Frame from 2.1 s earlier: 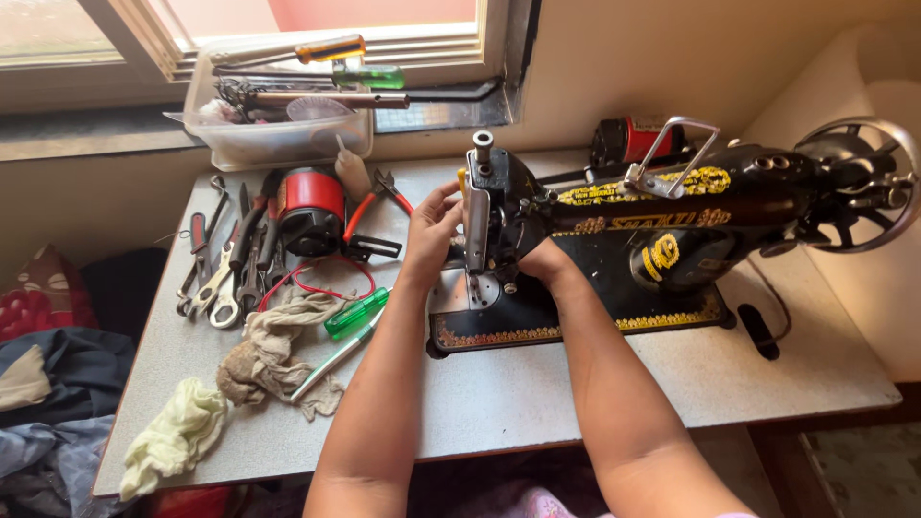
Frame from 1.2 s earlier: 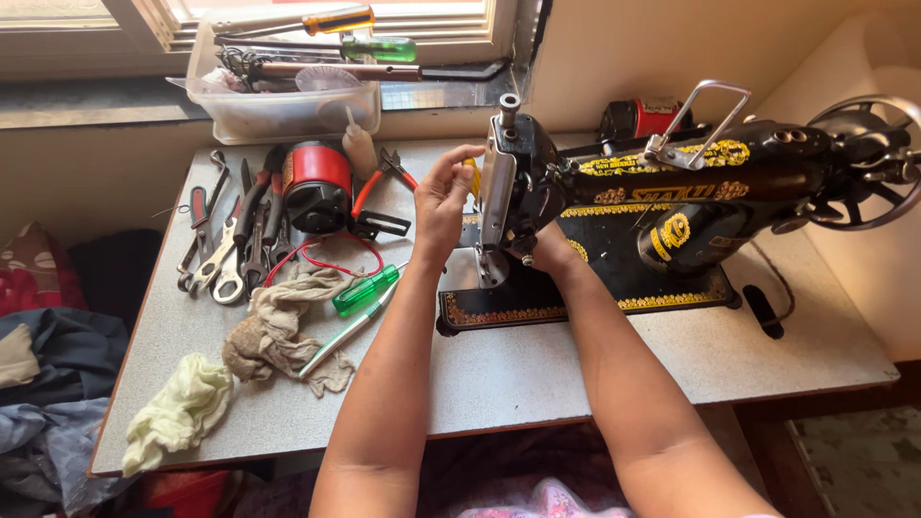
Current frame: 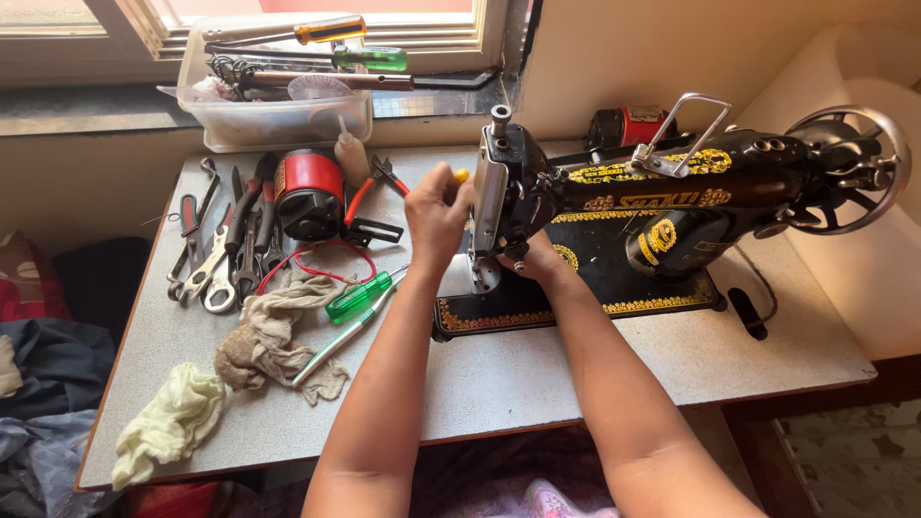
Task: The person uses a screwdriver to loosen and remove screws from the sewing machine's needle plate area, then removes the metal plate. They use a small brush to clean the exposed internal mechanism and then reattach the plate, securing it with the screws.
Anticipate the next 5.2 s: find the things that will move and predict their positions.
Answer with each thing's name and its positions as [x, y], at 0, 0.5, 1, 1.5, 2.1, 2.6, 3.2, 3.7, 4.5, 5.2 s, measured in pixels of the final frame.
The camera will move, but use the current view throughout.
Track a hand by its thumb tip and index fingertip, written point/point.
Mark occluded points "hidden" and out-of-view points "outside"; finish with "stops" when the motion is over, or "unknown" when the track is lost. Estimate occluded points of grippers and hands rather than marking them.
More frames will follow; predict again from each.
small yellow-handled screwdriver: [463, 181] [467, 208] [468, 194] [470, 180] [461, 210] [468, 203] [467, 200] [467, 211] [464, 206] [467, 202]
left hand: [474, 176]/[453, 194] [467, 177]/[477, 169] [476, 184]/[483, 164] [472, 180]/[474, 162] [468, 182]/[446, 191] [475, 177]/[469, 170] [473, 178]/[475, 162] [471, 178]/[460, 183] [464, 178]/[455, 170] [461, 176]/[465, 162]
right hand: [479, 235]/[479, 218] [487, 211]/[482, 206] [487, 220]/[477, 214] [488, 217]/[477, 208] [470, 235]/[469, 215] [479, 220]/[475, 205] [500, 197]/[487, 191] [495, 199]/[478, 195] [489, 210]/[479, 198] [499, 203]/[481, 201]

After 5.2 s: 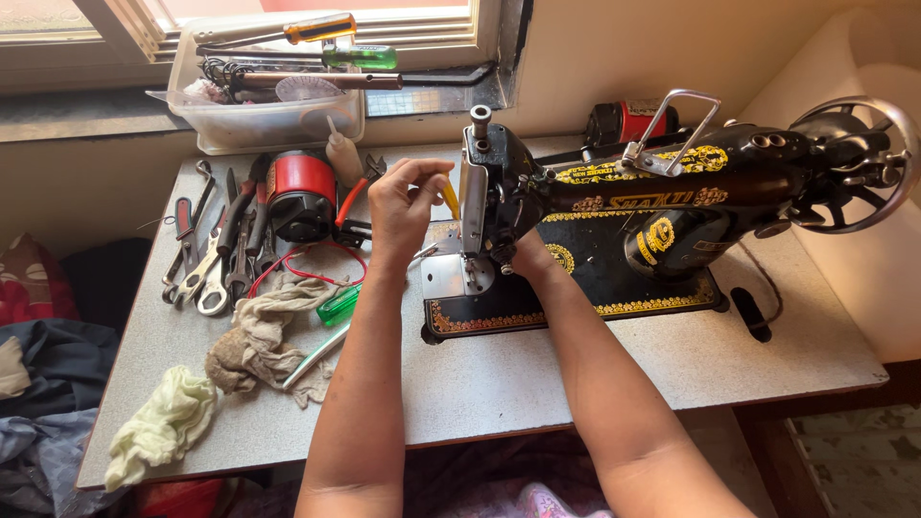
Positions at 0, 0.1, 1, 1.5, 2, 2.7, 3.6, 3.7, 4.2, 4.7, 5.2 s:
small yellow-handled screwdriver: [452, 204] [452, 200] [452, 208] [451, 207] [450, 205] [450, 216] [451, 209] [451, 203] [413, 187] [385, 172] [381, 298]
left hand: [445, 178]/[448, 163] [452, 177]/[444, 175] [454, 177]/[447, 178] [452, 179]/[447, 172] [446, 181]/[446, 162] [461, 179]/[424, 195] [451, 187]/[439, 183] [449, 189]/[449, 173] [410, 162]/[408, 149] [356, 153]/[350, 155] [352, 281]/[348, 277]
right hand: [487, 204]/[470, 201] [481, 203]/[469, 195] [476, 212]/[472, 201] [466, 213]/[459, 212] [472, 215]/[465, 205] [463, 221]/[461, 214] [464, 223]/[459, 200] [466, 219]/[462, 207] [484, 234]/[486, 223] [496, 303]/[497, 259] [500, 291]/[508, 271]

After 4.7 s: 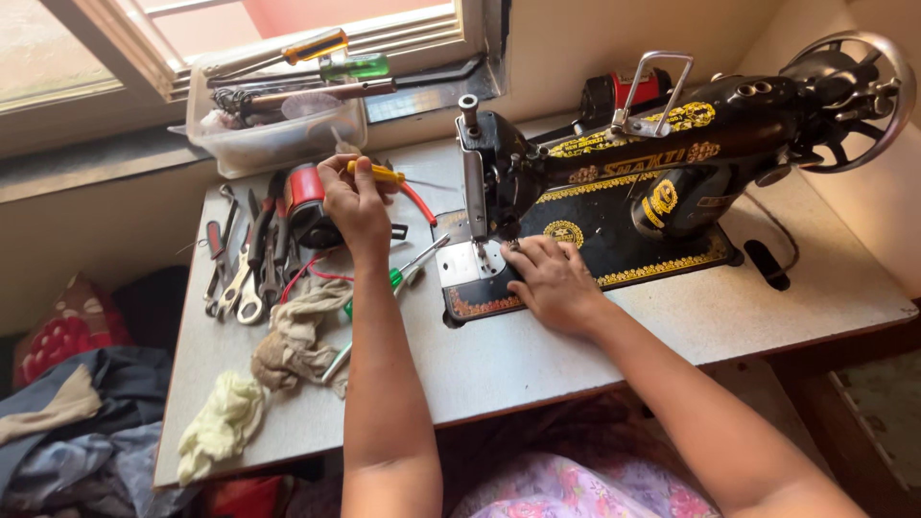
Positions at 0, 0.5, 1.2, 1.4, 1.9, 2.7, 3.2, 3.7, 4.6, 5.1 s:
small yellow-handled screwdriver: [391, 176] [398, 289] [435, 220] [464, 214] [467, 208] [464, 191] [465, 192] [464, 206] [463, 191] [464, 189]
left hand: [363, 161]/[358, 164] [370, 276]/[367, 273] [417, 194]/[406, 193] [462, 193]/[449, 185] [463, 193]/[459, 176] [469, 201]/[471, 178] [473, 202]/[471, 179] [468, 193]/[467, 183] [471, 199]/[461, 177] [470, 197]/[470, 173]
right hand: [508, 287]/[505, 245] [512, 276]/[518, 257] [533, 246]/[533, 250] [528, 234]/[528, 236] [498, 250]/[516, 248] [497, 252]/[517, 253] [495, 250]/[512, 254] [497, 254]/[513, 254] [489, 242]/[486, 241] [490, 242]/[493, 245]

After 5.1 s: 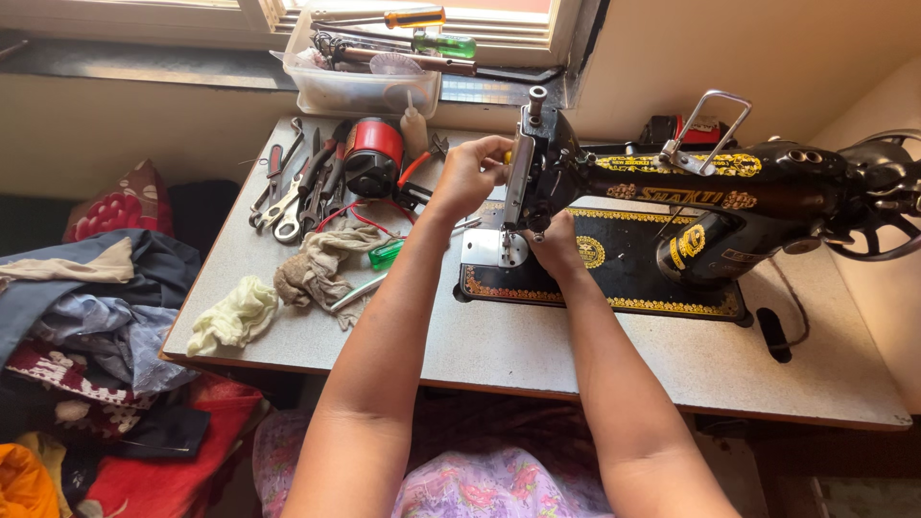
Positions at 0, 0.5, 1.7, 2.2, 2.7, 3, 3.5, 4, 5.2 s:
left hand: [512, 170]/[518, 148] [509, 170]/[522, 153] [496, 157]/[507, 152] [510, 143]/[500, 155] [509, 153]/[490, 160] [507, 172]/[505, 149] [506, 159]/[503, 147] [501, 164]/[511, 150] [506, 167]/[510, 155]
right hand: [516, 220]/[518, 224] [516, 223]/[520, 229] [517, 96]/[509, 132] [524, 112]/[519, 123] [519, 119]/[505, 134] [520, 119]/[505, 134] [516, 65]/[495, 108] [506, 62]/[490, 129] [510, 80]/[510, 140]

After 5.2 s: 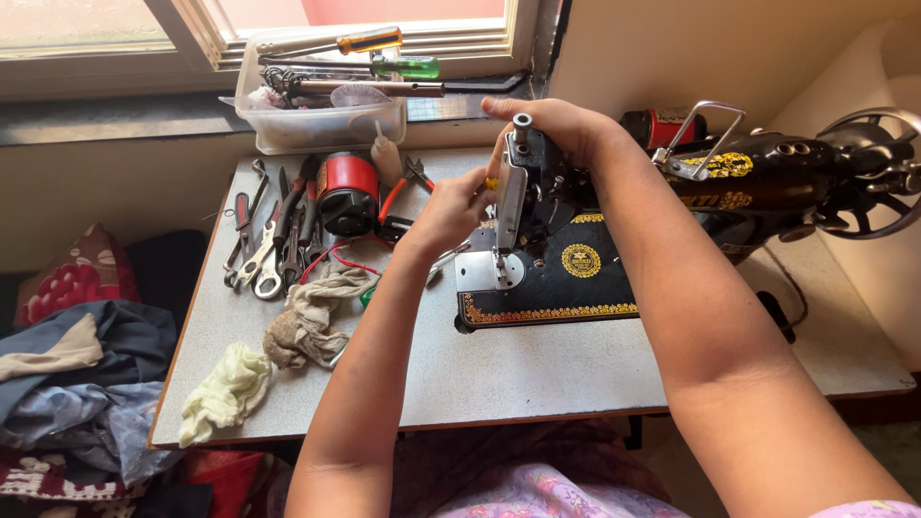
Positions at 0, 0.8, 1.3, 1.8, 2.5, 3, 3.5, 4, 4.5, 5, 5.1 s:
small yellow-handled screwdriver: [491, 187] [467, 188] [451, 189] [484, 203] [482, 188] [484, 197] [486, 196] [489, 195] [490, 203] [485, 204] [482, 199]
left hand: [495, 195]/[497, 181] [493, 183]/[473, 179] [446, 163]/[434, 171] [496, 186]/[482, 179] [494, 184]/[481, 178] [497, 189]/[481, 189] [497, 189]/[479, 185] [488, 183]/[492, 174] [502, 166]/[477, 181] [478, 197]/[496, 179] [478, 197]/[493, 177]
right hand: [489, 108]/[496, 168] [487, 114]/[493, 167] [492, 91]/[500, 123] [513, 76]/[520, 104] [533, 53]/[552, 95] [570, 271]/[588, 288] [501, 219]/[496, 205] [507, 210]/[501, 202] [511, 210]/[505, 205] [510, 208]/[503, 206] [506, 215]/[503, 210]

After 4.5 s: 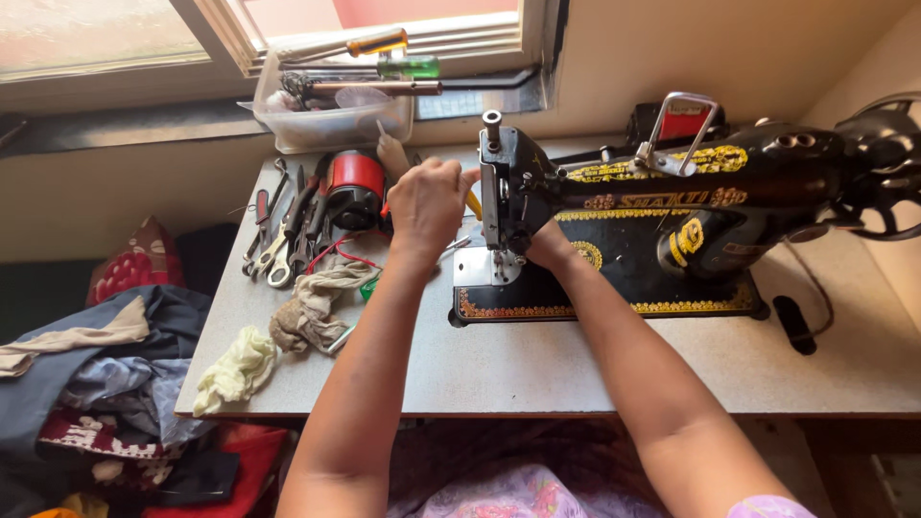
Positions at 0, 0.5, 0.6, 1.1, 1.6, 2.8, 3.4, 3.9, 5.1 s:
small yellow-handled screwdriver: [475, 206] [470, 206] [467, 201] [469, 195] [468, 196] [466, 222] [415, 242] [377, 257] [377, 257]
left hand: [477, 170]/[455, 186] [455, 201]/[470, 184] [456, 201]/[468, 181] [463, 193]/[469, 177] [464, 192]/[471, 178] [453, 202]/[454, 194] [388, 250]/[373, 230] [469, 257]/[480, 247] [467, 257]/[474, 240]
right hand: [496, 212]/[492, 207] [500, 210]/[494, 208] [497, 218]/[494, 213] [502, 221]/[499, 212] [503, 226]/[496, 212] [493, 234]/[490, 216] [499, 262]/[509, 248] [523, 304]/[523, 278] [512, 291]/[506, 270]

